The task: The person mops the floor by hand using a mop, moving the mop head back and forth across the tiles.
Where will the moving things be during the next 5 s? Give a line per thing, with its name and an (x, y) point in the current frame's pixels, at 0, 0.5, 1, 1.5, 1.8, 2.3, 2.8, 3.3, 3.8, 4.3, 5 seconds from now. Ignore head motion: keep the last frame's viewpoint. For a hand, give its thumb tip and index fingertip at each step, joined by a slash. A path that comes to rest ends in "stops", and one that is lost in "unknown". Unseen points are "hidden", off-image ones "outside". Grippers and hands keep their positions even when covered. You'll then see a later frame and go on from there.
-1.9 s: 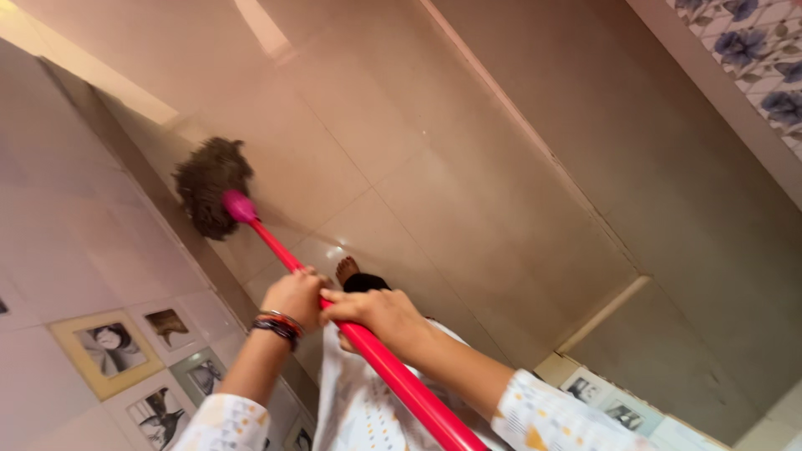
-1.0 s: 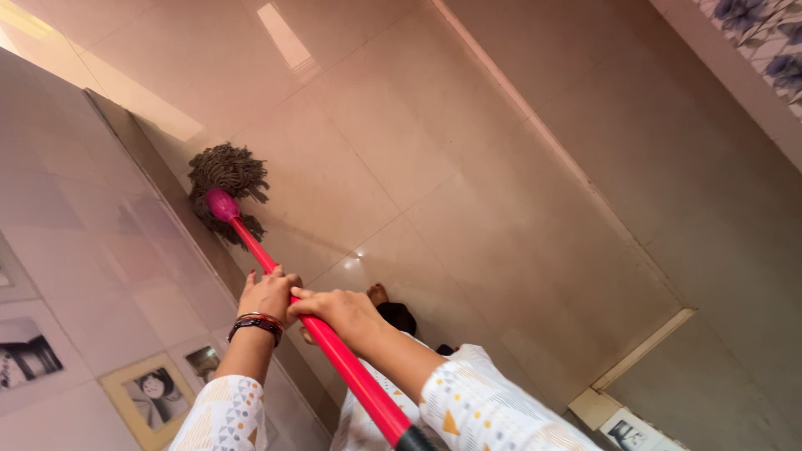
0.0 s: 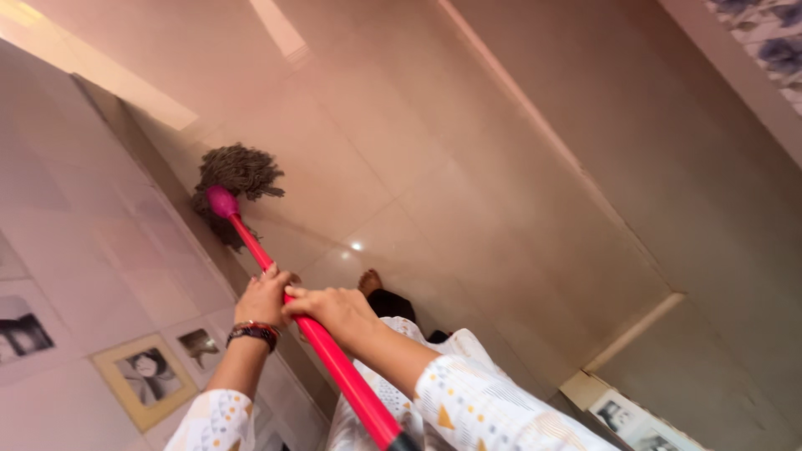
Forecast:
red-handled string mop: (259, 256) (256, 252) (308, 281) (282, 254) (232, 224) (271, 220) (283, 231) (259, 220) (309, 265) (364, 301) (326, 312)
left hand: (290, 309)/(294, 283) (288, 303)/(288, 278) (337, 332)/(339, 304) (307, 297)/(303, 267) (257, 271)/(239, 235) (302, 276)/(297, 263) (318, 282)/(311, 276) (273, 268)/(279, 238) (334, 316)/(330, 301) (385, 351)/(377, 337) (356, 344)/(349, 332)
right hand: (302, 327)/(287, 317) (300, 314)/(280, 317) (340, 363)/(335, 347) (320, 336)/(305, 307) (253, 282)/(241, 263) (303, 297)/(292, 273) (320, 299)/(313, 280) (280, 291)/(275, 265) (344, 355)/(333, 318) (414, 387)/(407, 377) (366, 397)/(357, 373)

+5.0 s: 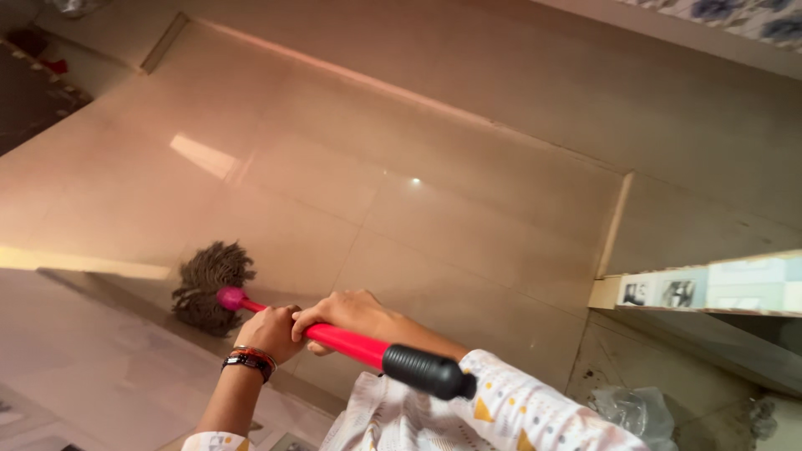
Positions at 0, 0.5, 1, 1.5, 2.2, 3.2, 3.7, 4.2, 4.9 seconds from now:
red-handled string mop: (256, 307) (245, 319) (278, 306) (220, 276) (174, 276) (213, 269) (230, 263) (218, 277) (266, 288)
left hand: (308, 329)/(300, 324) (282, 331)/(274, 310) (322, 336)/(322, 313) (264, 313)/(259, 285) (218, 304)/(219, 286) (271, 291)/(264, 285) (303, 285)/(289, 282) (272, 314)/(258, 289) (308, 316)/(308, 301)
right hand: (313, 352)/(300, 339) (272, 343)/(262, 328) (326, 352)/(311, 336) (260, 317)/(243, 304) (197, 332)/(193, 320) (267, 296)/(253, 288) (326, 289)/(302, 277) (254, 306)/(243, 303) (304, 311)/(295, 308)

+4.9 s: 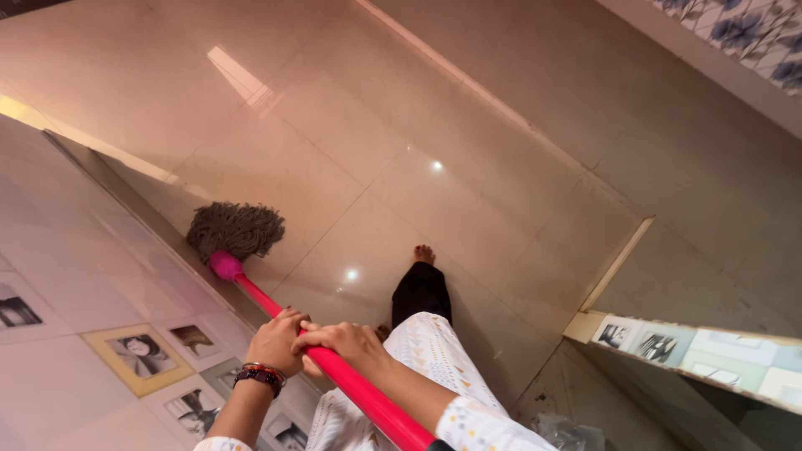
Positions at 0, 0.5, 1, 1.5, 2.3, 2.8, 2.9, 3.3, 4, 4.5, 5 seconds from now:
red-handled string mop: (268, 306) (276, 318) (234, 292) (284, 268) (263, 257) (237, 252) (252, 263) (241, 269) (254, 284) (280, 279) (309, 334)
left hand: (305, 336)/(308, 317) (321, 361)/(313, 346) (264, 329)/(247, 293) (328, 300)/(302, 271) (310, 288)/(292, 261) (284, 296)/(281, 254) (303, 292)/(307, 261) (286, 294)/(295, 278) (312, 287)/(308, 254) (282, 274)/(278, 249) (300, 323)/(311, 298)
right hand: (306, 358)/(297, 350) (313, 399)/(312, 376) (261, 343)/(254, 331) (329, 314)/(320, 299) (311, 305)/(300, 293) (278, 308)/(265, 287) (314, 312)/(299, 300) (287, 323)/(273, 308) (289, 353)/(280, 323) (265, 306)/(265, 295) (310, 385)/(297, 365)

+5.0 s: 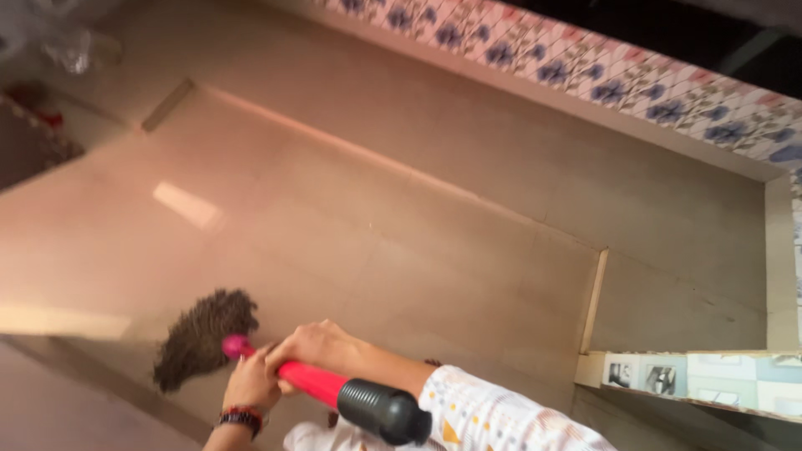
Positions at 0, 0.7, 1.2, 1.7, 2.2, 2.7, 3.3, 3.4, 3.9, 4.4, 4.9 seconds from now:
red-handled string mop: (282, 368) (211, 303) (212, 320) (227, 311) (243, 340) (228, 334) (218, 342) (227, 341) (264, 330) (234, 321) (250, 313)
left hand: (275, 371)/(284, 344) (249, 339)/(247, 316) (257, 334)/(259, 327) (229, 308)/(232, 305) (305, 363)/(298, 354) (279, 365)/(271, 342) (254, 366)/(255, 356) (266, 363)/(267, 351) (297, 350)/(292, 336) (262, 343)/(260, 326) (287, 332)/(279, 314)
right hand: (282, 400)/(268, 385) (237, 342)/(227, 328) (257, 339)/(242, 330) (221, 316)/(208, 315) (299, 360)/(285, 349) (278, 360)/(257, 348) (269, 371)/(244, 369) (278, 364)/(253, 365) (304, 369)/(288, 353) (275, 355)/(262, 346) (303, 340)/(280, 329)

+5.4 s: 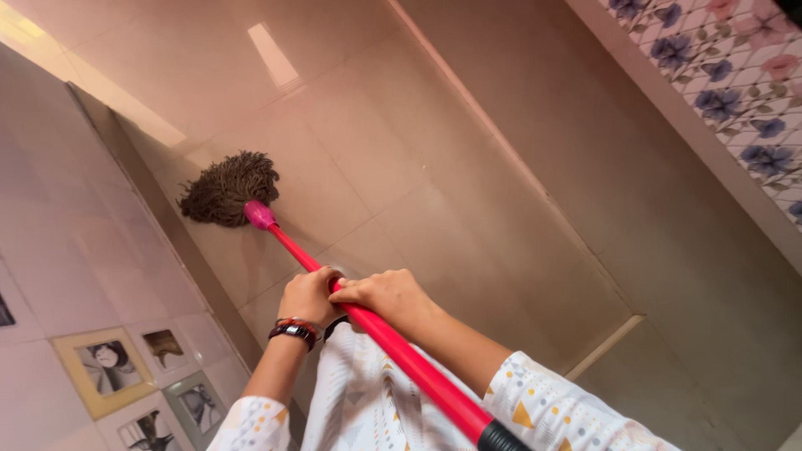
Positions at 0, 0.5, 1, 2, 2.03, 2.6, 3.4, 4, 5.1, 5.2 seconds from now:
red-handled string mop: (307, 261) (287, 249) (276, 227) (396, 236) (391, 233) (356, 225) (390, 254) (288, 203) (407, 235) (387, 229)
left hand: (349, 298)/(339, 278) (311, 291)/(311, 267) (303, 263)/(299, 238) (402, 267)/(408, 257) (393, 266)/(400, 258) (356, 261)/(359, 253) (394, 298)/(391, 285) (304, 253)/(302, 237) (415, 276)/(416, 262) (390, 273)/(392, 261)
right hand: (353, 319)/(338, 301) (322, 312)/(308, 293) (309, 282)/(292, 265) (430, 293)/(423, 285) (421, 294)/(415, 287) (365, 313)/(369, 290) (415, 330)/(411, 316) (308, 266)/(305, 263) (440, 307)/(436, 300) (422, 300)/(418, 293)

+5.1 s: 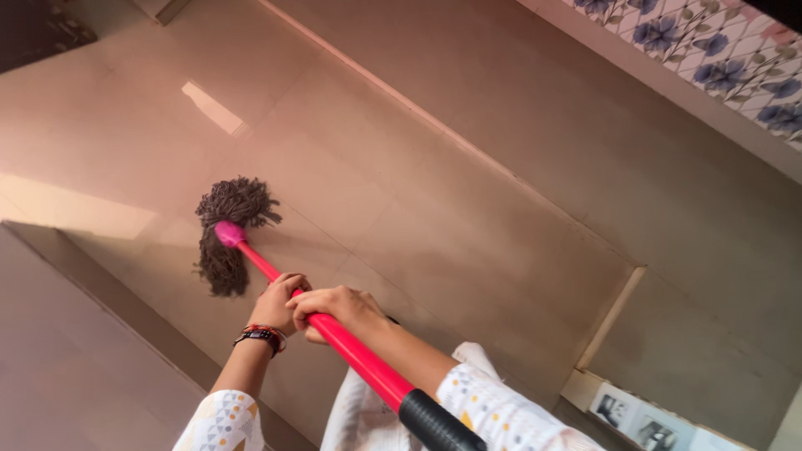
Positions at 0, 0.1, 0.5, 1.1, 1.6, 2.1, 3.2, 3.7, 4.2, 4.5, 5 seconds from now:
red-handled string mop: (269, 271) (255, 272) (272, 270) (350, 326) (287, 292) (262, 249) (281, 245) (241, 180) (255, 185) (246, 221) (182, 206)
left hand: (308, 306)/(307, 291) (290, 311)/(290, 298) (302, 310)/(303, 290) (368, 357)/(374, 333) (326, 329)/(325, 316) (290, 290)/(292, 279) (317, 285)/(315, 255) (278, 221)/(274, 200) (307, 214)/(299, 218) (290, 238)/(283, 228) (232, 234)/(235, 216)
right hand: (310, 331)/(304, 326) (294, 330)/(288, 325) (311, 342)/(302, 333) outside/(387, 418) (316, 368)/(337, 364) (288, 330)/(308, 320) (322, 307)/(313, 286) (285, 228)/(267, 211) (319, 222)/(300, 209) (287, 268)/(275, 234) (210, 244)/(204, 246)

